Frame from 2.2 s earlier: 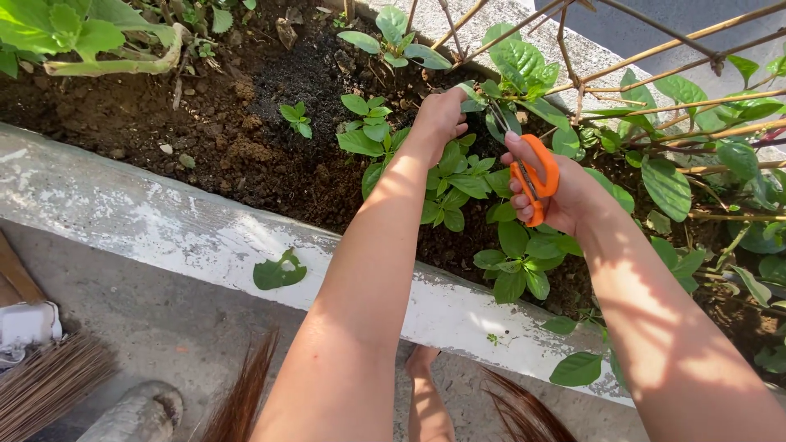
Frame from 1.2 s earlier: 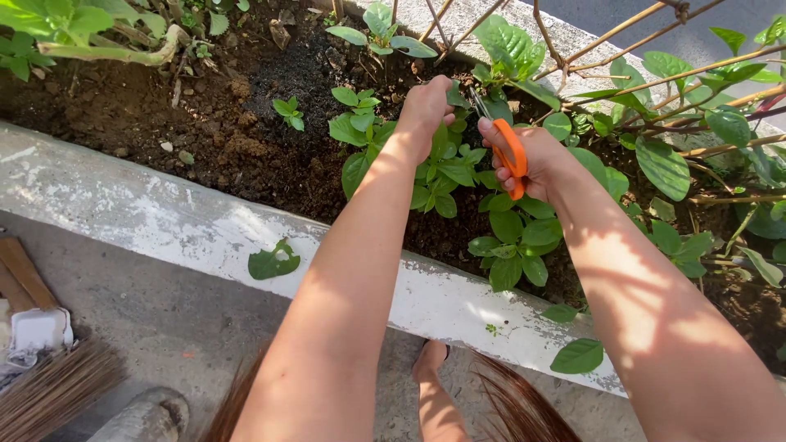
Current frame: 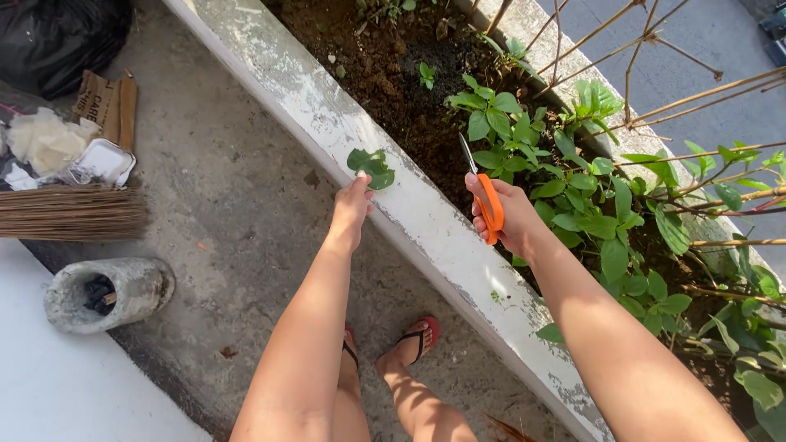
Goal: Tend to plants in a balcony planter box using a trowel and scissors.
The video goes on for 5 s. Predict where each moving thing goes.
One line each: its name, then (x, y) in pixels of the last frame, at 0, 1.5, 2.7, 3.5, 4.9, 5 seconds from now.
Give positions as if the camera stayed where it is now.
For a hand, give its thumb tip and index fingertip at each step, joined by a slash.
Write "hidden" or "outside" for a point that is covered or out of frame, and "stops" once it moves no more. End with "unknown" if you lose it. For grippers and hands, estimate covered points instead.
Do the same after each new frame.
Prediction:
orange-handled scissors: (484, 196) (518, 216) outside outside outside outside
left hand: (361, 173)/(371, 175) (169, 194)/(170, 170) outside outside outside outside
right hand: (469, 176)/(471, 192) (500, 194)/(495, 198) outside outside outside outside

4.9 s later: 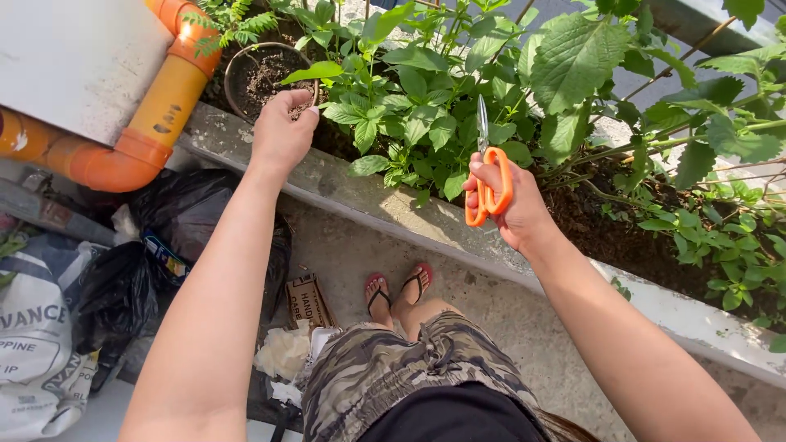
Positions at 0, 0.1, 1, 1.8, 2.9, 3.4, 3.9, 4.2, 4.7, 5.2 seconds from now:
orange-handled scissors: (486, 174) (488, 170) (379, 122) (453, 112) (487, 135) (589, 220) (699, 297) (749, 341) (768, 348) (753, 327)
left hand: (313, 109)/(306, 94) (311, 101)/(303, 85) (235, 7)/outside (202, 5)/outside outside (410, 62)/(424, 46) (545, 134)/(557, 121) (611, 161)/(621, 148) (659, 166)/(668, 154) (663, 165)/(668, 160)
right hand: (476, 164)/(471, 163) (477, 159)/(472, 158) (367, 109)/(370, 121) (451, 90)/(451, 97) (473, 126)/(472, 121) (579, 211)/(571, 200) (695, 286)/(677, 270) (751, 329)/(732, 315) (773, 338)/(752, 321) (755, 316)/(737, 305)

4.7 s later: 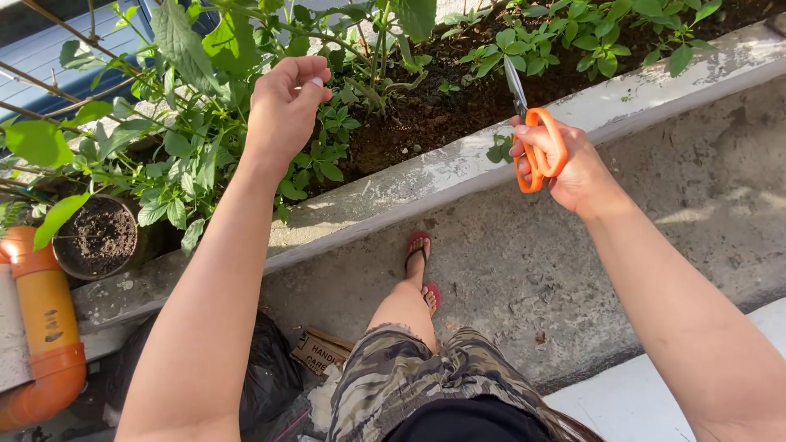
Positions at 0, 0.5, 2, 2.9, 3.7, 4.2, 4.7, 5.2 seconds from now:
orange-handled scissors: (533, 138) (530, 124) (303, 78) (416, 72) (435, 58) (415, 56) (418, 59) (421, 60)
left hand: (316, 80)/(321, 63) (349, 67)/(357, 57) (295, 106)/(297, 94) (312, 44)/(317, 35) (363, 93)/(358, 83) (372, 92)/(363, 90) (363, 99)/(366, 102) (367, 93)/(359, 95)
right hand: (522, 129)/(514, 125) (518, 117)/(512, 116) (302, 76)/(306, 72) (410, 53)/(412, 44) (431, 43)/(432, 42) (416, 41)/(420, 42) (417, 42)/(425, 44) (419, 42)/(427, 40)

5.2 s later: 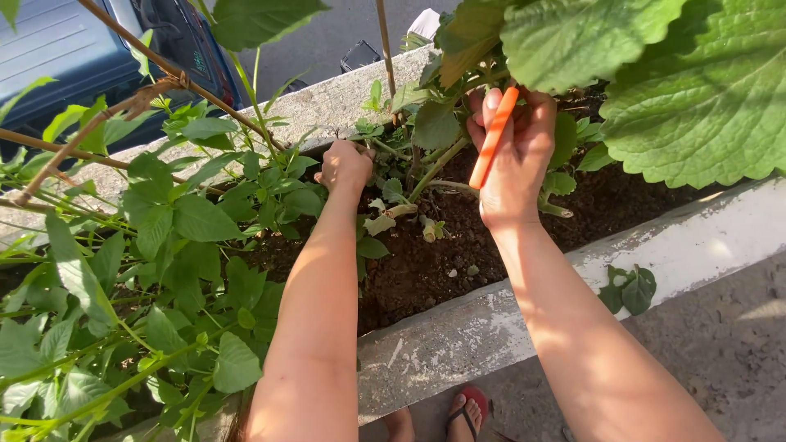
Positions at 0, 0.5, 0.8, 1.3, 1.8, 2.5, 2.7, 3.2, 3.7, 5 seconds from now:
orange-handled scissors: (495, 133) (495, 136) (496, 136) (485, 143) (422, 202) (420, 143) (426, 142) stops
left hand: (374, 153)/(362, 155) (334, 166)/(346, 160) (369, 151)/(364, 151) (423, 166)/(421, 168) (416, 142)/(426, 150) (347, 161)/(350, 149) (345, 165)/(352, 156) (373, 167)/(377, 163) (397, 156)/(388, 146) (392, 166)/(387, 166)
right hand: (495, 101)/(508, 91) (495, 104)/(509, 94) (498, 102)/(516, 86) (479, 111)/(497, 95) (411, 196)/(419, 165) (417, 142)/(426, 110) (423, 147)/(425, 110) (422, 150)/(421, 111) (429, 139)/(424, 99) (425, 144)/(423, 105)

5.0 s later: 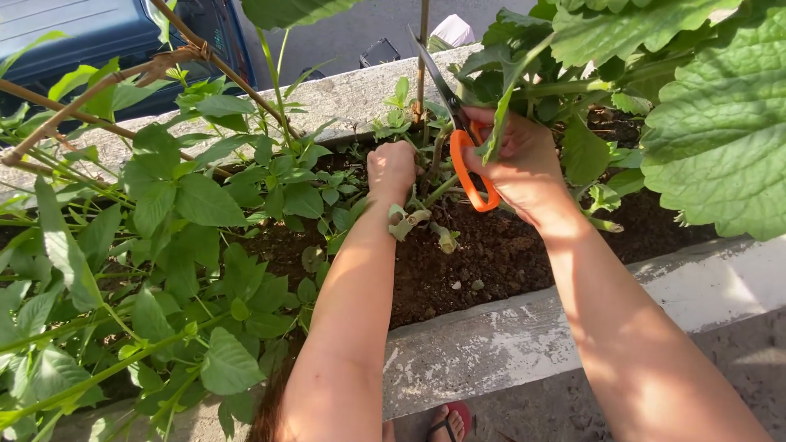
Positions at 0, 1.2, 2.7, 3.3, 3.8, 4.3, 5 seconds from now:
orange-handled scissors: (468, 147) (463, 142) (455, 153) (452, 153) (454, 154) (432, 151) (441, 165)
left hand: (415, 166)/(410, 166) (349, 148)/(347, 146) (379, 166)/(388, 162) (385, 163)/(388, 162) (365, 145)/(359, 147) (349, 152)/(349, 161) (346, 175)/(355, 180)
right hand: (463, 153)/(466, 112) (455, 147)/(458, 102) (451, 161)/(452, 123) (446, 162)/(450, 120) (449, 163)/(452, 121) (427, 159)/(430, 119) (437, 177)/(441, 138)

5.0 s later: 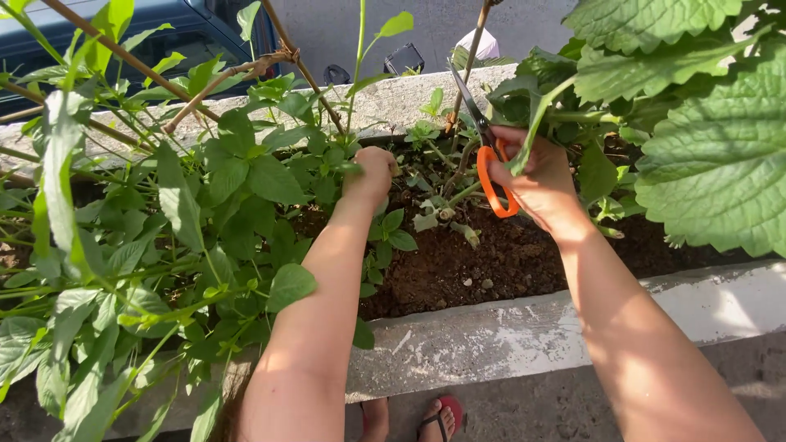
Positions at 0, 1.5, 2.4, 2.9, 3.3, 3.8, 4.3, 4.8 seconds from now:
orange-handled scissors: (491, 157) (498, 160) (500, 158) (498, 158) (495, 161) (502, 159) (516, 148) (478, 161)
left hand: (388, 165)/(395, 170) (376, 99)/(376, 101) (425, 150)/(417, 126) (411, 135)/(406, 133) (378, 98)/(375, 100) (476, 201)/(464, 151) (510, 187)/(453, 132) (518, 205)/(504, 162)
right hand: (487, 168)/(492, 132) (495, 170)/(497, 131) (496, 167)/(499, 128) (494, 163)/(496, 126) (490, 167)/(493, 132) (497, 159)/(494, 128) (504, 142)/(504, 149) (489, 128)/(470, 137)

